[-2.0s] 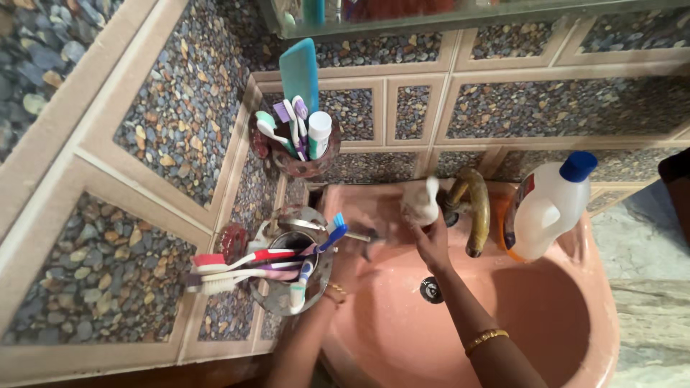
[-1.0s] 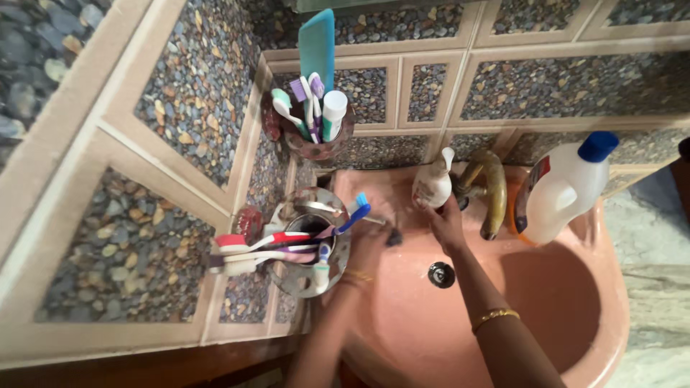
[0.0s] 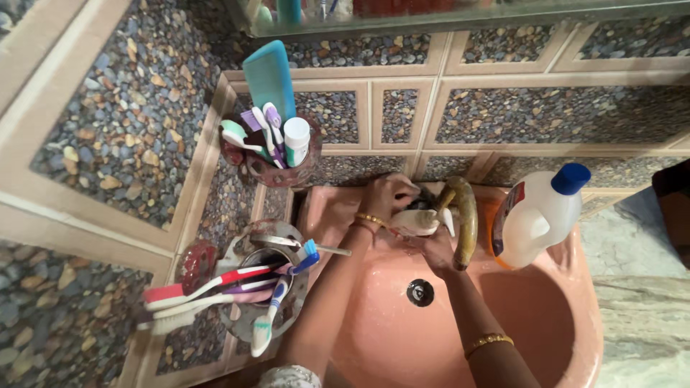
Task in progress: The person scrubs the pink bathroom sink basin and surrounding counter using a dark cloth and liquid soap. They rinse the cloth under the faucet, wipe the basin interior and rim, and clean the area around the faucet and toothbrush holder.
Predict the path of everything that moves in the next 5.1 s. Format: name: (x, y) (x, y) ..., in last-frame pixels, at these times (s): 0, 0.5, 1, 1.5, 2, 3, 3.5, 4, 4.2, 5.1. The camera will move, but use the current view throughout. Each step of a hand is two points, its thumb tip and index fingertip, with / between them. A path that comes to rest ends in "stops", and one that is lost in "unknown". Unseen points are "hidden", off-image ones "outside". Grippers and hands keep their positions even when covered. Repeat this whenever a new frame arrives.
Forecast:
dark scrubbing cloth: (416, 197) (377, 231) (321, 194) (347, 248) (353, 256) (384, 234) (393, 243) (376, 236) (350, 244) (412, 244)
white soap pump bottle: (418, 222) (402, 210) (399, 201) (398, 205) (400, 201) (441, 253) (447, 259) (453, 260) stops
left hand: (403, 196)/(406, 193) (359, 232)/(360, 229) (343, 203)/(306, 184) (360, 259)/(344, 239) (376, 281)/(349, 248) (396, 272)/(393, 232) (406, 280)/(402, 242) (399, 266)/(382, 228) (374, 263)/(353, 239) (424, 272)/(421, 251)
right hand: (406, 238)/(413, 217) (396, 230)/(400, 211) (393, 223)/(397, 205) (393, 224)/(396, 206) (395, 225)/(397, 207) (430, 264)/(443, 248) (447, 275)/(453, 247) (447, 278)/(453, 243) (449, 277)/(456, 243) (451, 277)/(453, 251)

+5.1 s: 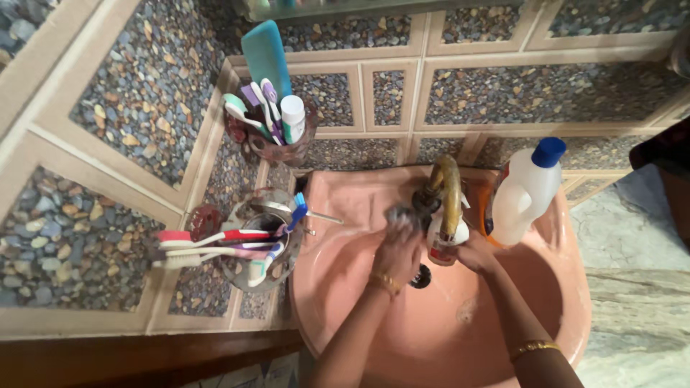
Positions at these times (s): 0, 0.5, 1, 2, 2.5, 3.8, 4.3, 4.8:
dark scrubbing cloth: (403, 219) (402, 213) (361, 194) (341, 210) (331, 242) hidden (370, 221) (455, 214)
white soap pump bottle: (446, 237) (439, 237) (443, 231) (436, 233) (400, 240) (357, 184) (350, 180) (350, 180)
left hand: (414, 245)/(412, 226) (417, 251)/(414, 227) (392, 208)/(375, 187) (361, 226)/(354, 213) (342, 262)/(335, 243) (351, 230)/(336, 210) (382, 245)/(391, 231) (459, 236)/(459, 205)
right hand: (442, 252)/(444, 228) (433, 254)/(441, 221) (436, 249)/(442, 221) (426, 252)/(434, 224) (386, 243)/(401, 225) (368, 211)/(371, 192) (443, 233)/(440, 224) (489, 201)/(455, 181)

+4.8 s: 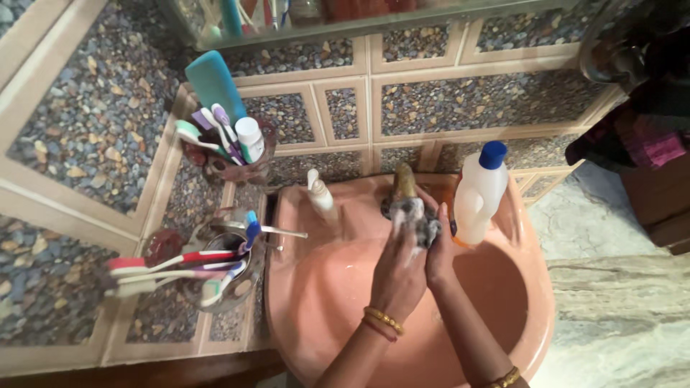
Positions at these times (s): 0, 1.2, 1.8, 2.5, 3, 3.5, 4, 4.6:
dark scrubbing cloth: (415, 221) (402, 166) (384, 187) (390, 163) hidden hidden hidden hidden
left hand: (421, 241)/(418, 212) (433, 194)/(422, 173) (382, 200)/(381, 198) (388, 166)/(396, 169) (393, 167)/(404, 154) (400, 167)/(413, 159) (398, 155)/(408, 150) (400, 184)/(398, 172)
right hand: (448, 206)/(417, 189) (413, 173)/(412, 154) (402, 176)/(404, 151) (409, 171)/(416, 144) (413, 165)/(414, 145) (413, 165)/(435, 137) (415, 165)/(429, 138) (414, 168)/(415, 155)

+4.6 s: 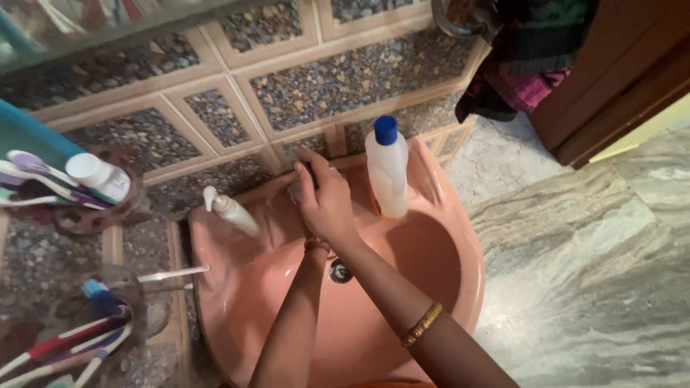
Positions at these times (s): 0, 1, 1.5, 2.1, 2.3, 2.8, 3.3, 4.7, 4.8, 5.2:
dark scrubbing cloth: hidden (340, 166) (341, 184) (320, 204) (287, 208) (287, 217) (260, 252) (252, 236) (245, 243) (244, 229)
white soap pump bottle: (232, 212) (232, 212) (232, 212) (232, 212) (232, 212) (232, 212) (232, 212) (273, 205) stops
left hand: (313, 177)/(309, 165) (352, 172)/(347, 152) (333, 199)/(322, 186) (323, 216)/(324, 207) (292, 219)/(288, 208) (300, 230)/(293, 221) (263, 263)/(260, 255) (276, 258)/(263, 234) (266, 267)/(254, 247) (258, 257)/(253, 238)
right hand: (300, 168)/(301, 153) (352, 204)/(351, 179) (353, 198)/(351, 181) (345, 182)/(347, 188) (345, 181)/(348, 188) (350, 182)/(351, 187) (276, 244)/(294, 217) (269, 252)/(258, 237) (274, 254)/(258, 241) (282, 258)/(258, 227)

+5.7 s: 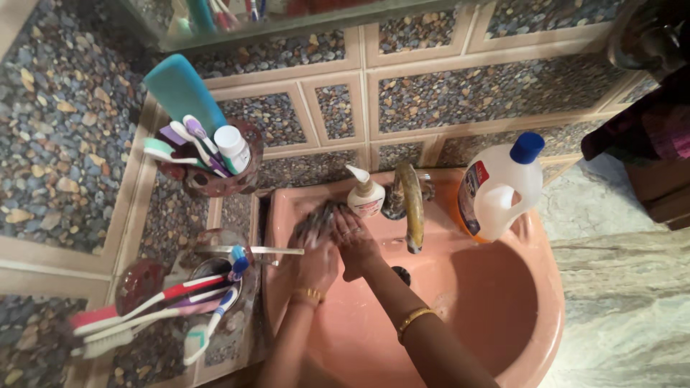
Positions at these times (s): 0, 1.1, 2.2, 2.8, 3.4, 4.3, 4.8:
dark scrubbing cloth: (318, 222) (301, 192) (312, 248) (304, 258) (328, 277) (331, 300) (335, 293)
left hand: (333, 249)/(331, 227) (320, 207)/(308, 186) (327, 266)/(318, 236) (311, 283)/(312, 257) (301, 289)/(301, 284) (299, 280)/(298, 275) (300, 298)/(295, 274)
right hand: (348, 272)/(333, 217) (352, 273)/(336, 219) (354, 274)/(332, 218) (344, 273)/(334, 244) (351, 265)/(349, 266) (358, 291)/(354, 281) (298, 313)/(299, 285)

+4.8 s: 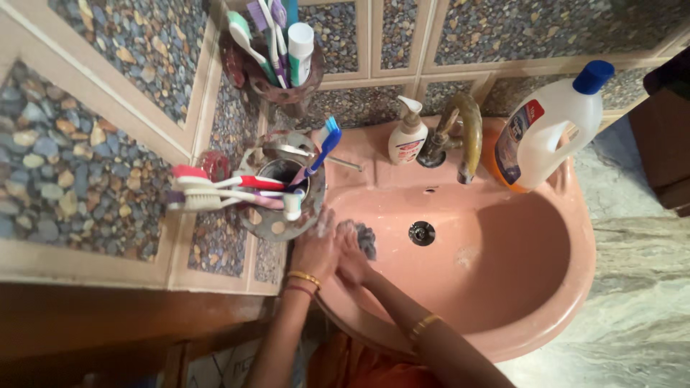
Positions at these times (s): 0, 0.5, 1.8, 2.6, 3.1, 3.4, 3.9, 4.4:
dark scrubbing cloth: (361, 239) (360, 250) (363, 246) (373, 286) (357, 257) (373, 291) (368, 300) (342, 190)
left hand: (334, 234)/(330, 212) (339, 235)/(337, 216) (337, 230)/(339, 218) (336, 227)/(339, 218) (332, 225)/(334, 204) (332, 224)/(333, 210) (347, 234)/(345, 227) (354, 203)/(339, 192)
right hand: (326, 255)/(326, 231) (333, 266)/(329, 246) (335, 262)/(331, 243) (352, 282)/(344, 265) (337, 272)/(331, 256) (360, 324)/(349, 283) (373, 314)/(356, 297) (365, 206)/(360, 177)

